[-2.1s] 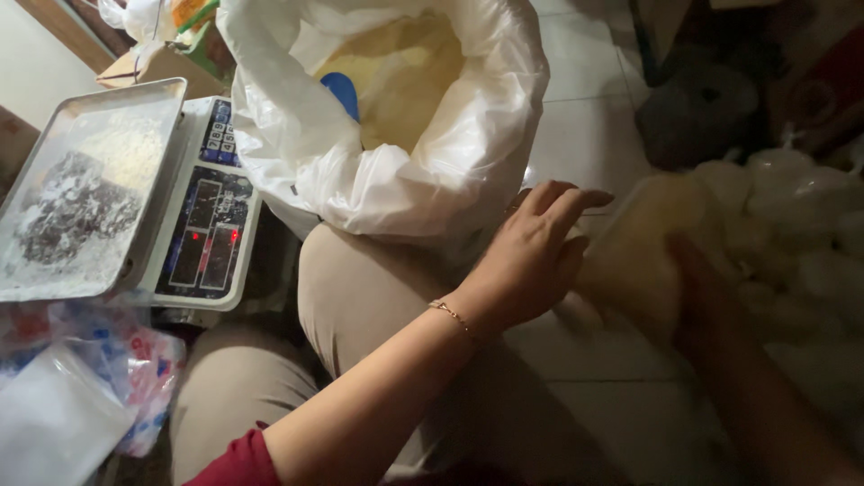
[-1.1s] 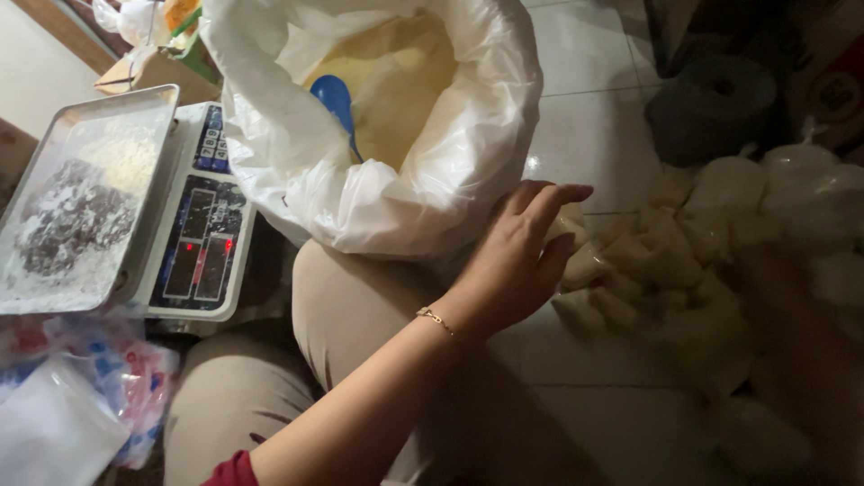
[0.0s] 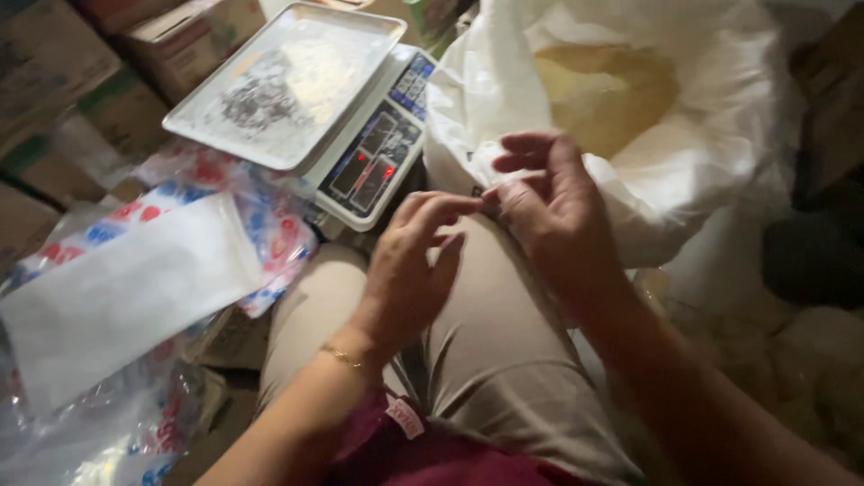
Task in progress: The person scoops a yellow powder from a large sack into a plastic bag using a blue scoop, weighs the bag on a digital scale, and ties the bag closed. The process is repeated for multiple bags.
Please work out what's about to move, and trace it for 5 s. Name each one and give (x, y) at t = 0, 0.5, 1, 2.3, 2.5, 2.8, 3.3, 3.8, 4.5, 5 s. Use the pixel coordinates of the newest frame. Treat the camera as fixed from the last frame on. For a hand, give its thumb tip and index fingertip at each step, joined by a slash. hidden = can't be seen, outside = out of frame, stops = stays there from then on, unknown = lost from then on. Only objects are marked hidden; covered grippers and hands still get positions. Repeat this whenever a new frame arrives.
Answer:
open clear plastic bag: hidden hidden hidden hidden hidden hidden hidden (272, 236) (390, 152) (412, 223)
left hand: (457, 236)/(474, 203) (232, 267)/(229, 255) (241, 261)/(228, 262) (191, 260)/(184, 255) (200, 254)/(177, 236) (231, 253)/(191, 230) (234, 258)/(197, 235) (243, 228)/(236, 228) (260, 232)/(248, 222) (416, 129)/(410, 143)
right hand: (511, 184)/(508, 146) (339, 247)/(319, 239) (256, 229)/(265, 224) (252, 233)/(257, 229) (238, 225)/(253, 230) (255, 219)/(260, 223) (268, 223)/(269, 226) (280, 216)/(277, 215) (472, 56)/(481, 45) (424, 141)/(428, 146)

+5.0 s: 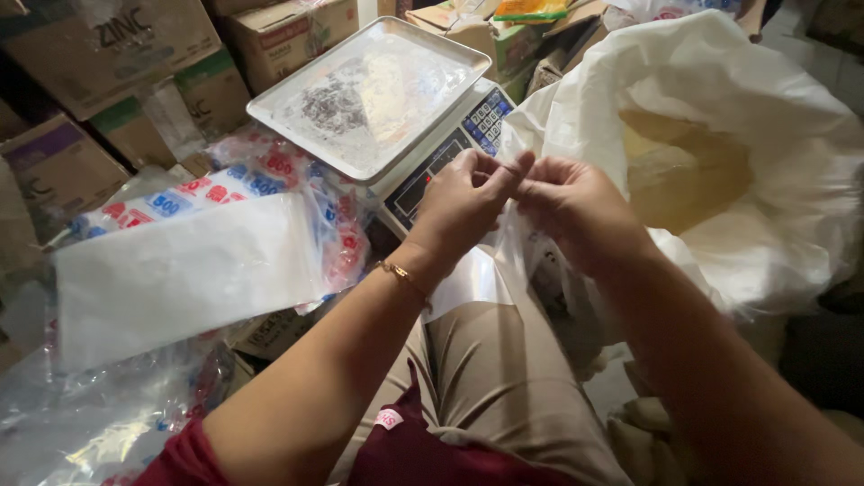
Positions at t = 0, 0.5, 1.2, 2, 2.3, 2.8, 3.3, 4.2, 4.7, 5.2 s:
open clear plastic bag: (489, 257) (473, 241) (524, 238) (530, 241) (533, 239) (502, 220) (503, 224) (499, 226) (513, 221) (537, 221)
clear plastic scooping container: (664, 173) (664, 173) (661, 169) (661, 155) (656, 178) (650, 189) (648, 178) (652, 173) (675, 165) (736, 148)
left hand: (518, 170)/(502, 179) (448, 171)/(446, 170) (508, 212)/(522, 216) (522, 233)/(542, 220) (515, 231)/(540, 208) (472, 191)/(493, 177) (467, 194)/(492, 179) (468, 155)/(492, 145) (537, 112)/(569, 112) (614, 130)/(606, 135)
right hand: (520, 181)/(521, 186) (516, 206)/(494, 196) (658, 165)/(672, 143) (678, 143)/(687, 113) (672, 179)/(675, 167) (650, 164)/(646, 168) (636, 173)/(629, 183) (633, 208)/(617, 191) (681, 183)/(669, 172) (770, 181)/(732, 163)

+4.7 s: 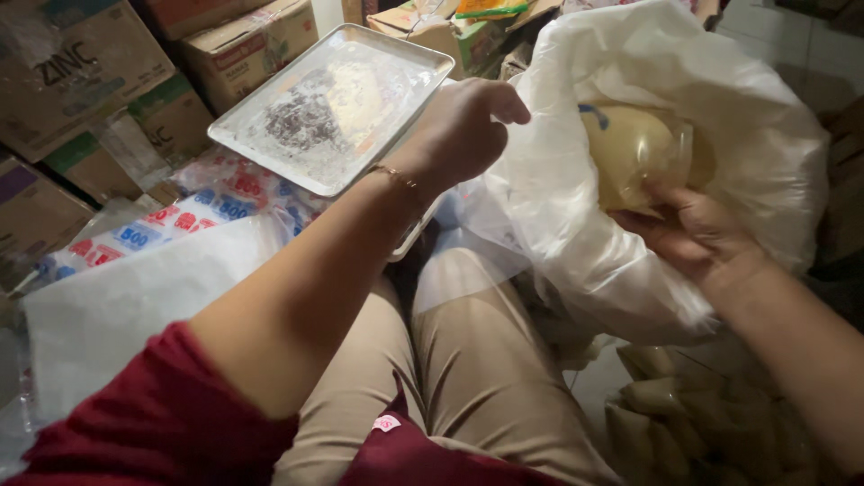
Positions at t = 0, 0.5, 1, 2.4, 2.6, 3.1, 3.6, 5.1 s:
open clear plastic bag: (479, 229) (506, 226) (517, 218) (508, 208) (507, 212) (485, 214) (491, 233) (449, 195)
clear plastic scooping container: (641, 159) (693, 141) (679, 148) (698, 100) (699, 141) (633, 180) (639, 177) (608, 149)
left hand: (492, 118)/(524, 116) (573, 129)/(567, 135) (582, 123)/(576, 136) (552, 115)/(588, 79) (558, 124)/(574, 132) (514, 145)/(510, 149) (522, 176)/(561, 159) (471, 104)/(483, 70)
right hand: (648, 177)/(638, 165) (731, 171)/(695, 154) (730, 159)/(723, 122) (752, 84)/(749, 78) (717, 143)/(764, 92) (620, 224)/(643, 169) (632, 186)/(651, 170) (599, 186)/(579, 180)

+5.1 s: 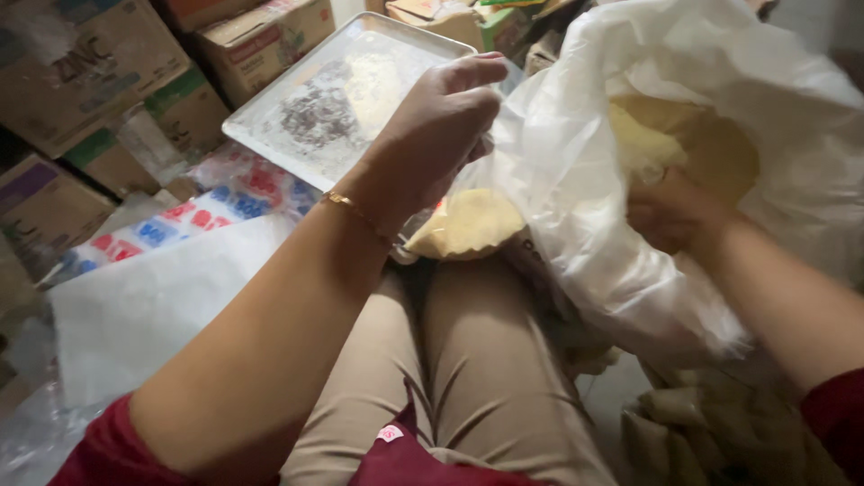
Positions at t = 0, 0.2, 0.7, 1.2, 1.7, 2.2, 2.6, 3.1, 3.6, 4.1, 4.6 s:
open clear plastic bag: (473, 203) (481, 199) (489, 208) (487, 212) (487, 212) (488, 204) (483, 204) (478, 205) (471, 206) (479, 209) (484, 215)
clear plastic scooping container: (648, 151) (660, 156) (714, 134) (656, 90) (603, 86) (731, 50) (685, 141) (669, 158) (645, 154) (700, 122) (616, 101)
left hand: (499, 107)/(514, 68) (499, 110)/(513, 72) (530, 106)/(542, 68) (542, 109)/(548, 76) (535, 113)/(535, 77) (513, 117)/(525, 78) (513, 119)/(523, 81) (506, 121)/(517, 82) (502, 119)/(513, 82) (516, 115)/(527, 79) (520, 123)/(529, 85)
right hand: (636, 191)/(614, 184) (638, 235)/(615, 209) (732, 171)/(707, 146) (737, 102)/(694, 62) (627, 74)/outside (818, 33)/(844, 35) (689, 174)/(753, 96) (660, 171)/(689, 138) (630, 215)/(608, 193) (745, 171)/(712, 144) (666, 109)/(654, 36)

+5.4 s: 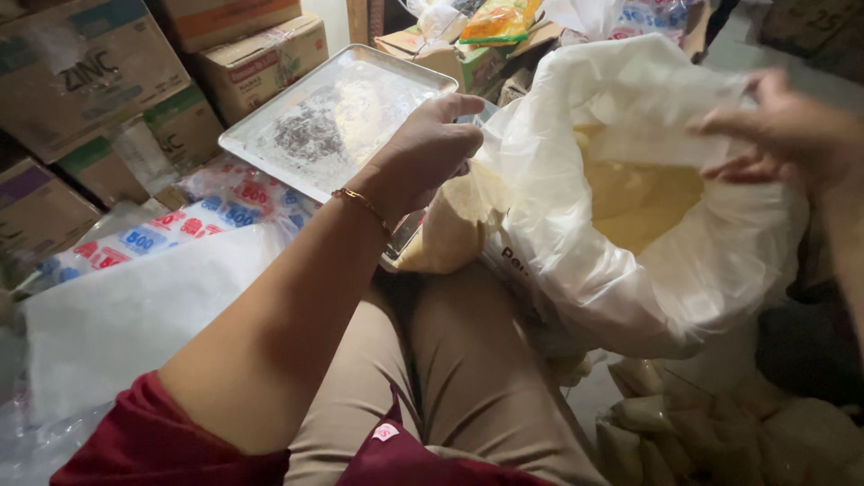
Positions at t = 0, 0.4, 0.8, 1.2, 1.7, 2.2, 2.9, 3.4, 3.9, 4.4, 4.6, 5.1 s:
open clear plastic bag: (456, 216) (459, 207) (454, 209) (454, 208) (461, 212) (459, 215) (460, 217) (461, 216) (464, 222) (477, 201) (477, 220) (489, 218)
clear plastic scooping container: (664, 124) (621, 188) (607, 183) (604, 174) (650, 138) (564, 125) (569, 135) (649, 150) hidden hidden hidden hidden
left hand: (477, 138)/(485, 107) (476, 138)/(486, 106) (477, 137)/(487, 107) (470, 141)/(481, 108) (484, 139)/(493, 107) (488, 143)/(491, 108) (483, 142)/(490, 111) (481, 144)/(489, 111) (485, 151)/(495, 118) (444, 115)/(468, 69) (459, 130)/(490, 70) (471, 126)/(494, 46)
right hand: (695, 130)/(740, 90) (625, 208)/(665, 149) (584, 204)/(573, 198) (575, 204)/(563, 186) (664, 177)/(643, 158) (607, 120)/(611, 71) (632, 148)/(607, 150) (689, 161)/(680, 160) (542, 171)/(512, 153) (552, 125)/(544, 123) (547, 161)/(545, 153) (559, 189)/(558, 181)

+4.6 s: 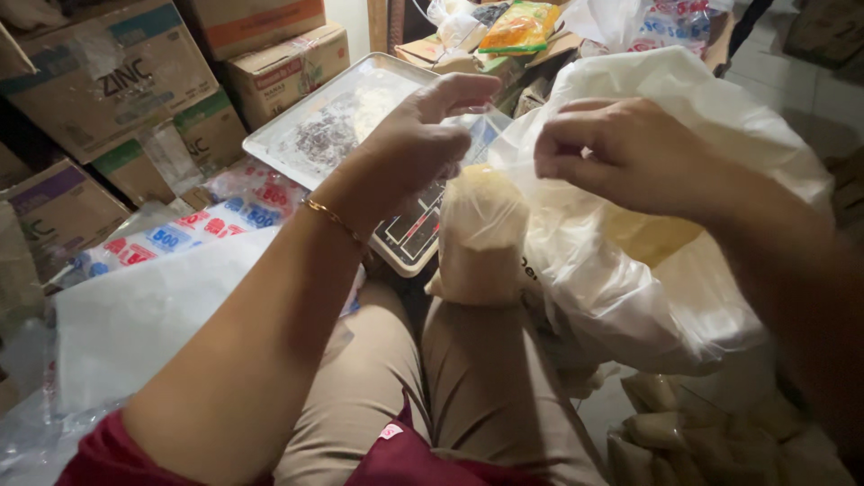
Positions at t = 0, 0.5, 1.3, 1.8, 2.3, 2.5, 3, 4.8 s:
open clear plastic bag: (483, 227) (496, 225) (493, 227) (490, 234) (448, 127) (406, 131) (344, 121) (353, 134)
left hand: (468, 139)/(499, 82) (479, 135)/(503, 60) (491, 140)/(520, 58) (468, 139)/(470, 73) (368, 201)/(417, 193) (333, 165)/(386, 166) (273, 105)/(298, 144) (346, 135)/(315, 102)
right hand: (552, 170)/(551, 163) (564, 198)/(564, 190) (513, 217)/(527, 88) (497, 167)/(496, 183) outside (467, 5)/(480, 13) (415, 70)/(422, 78) (418, 90)/(427, 96)

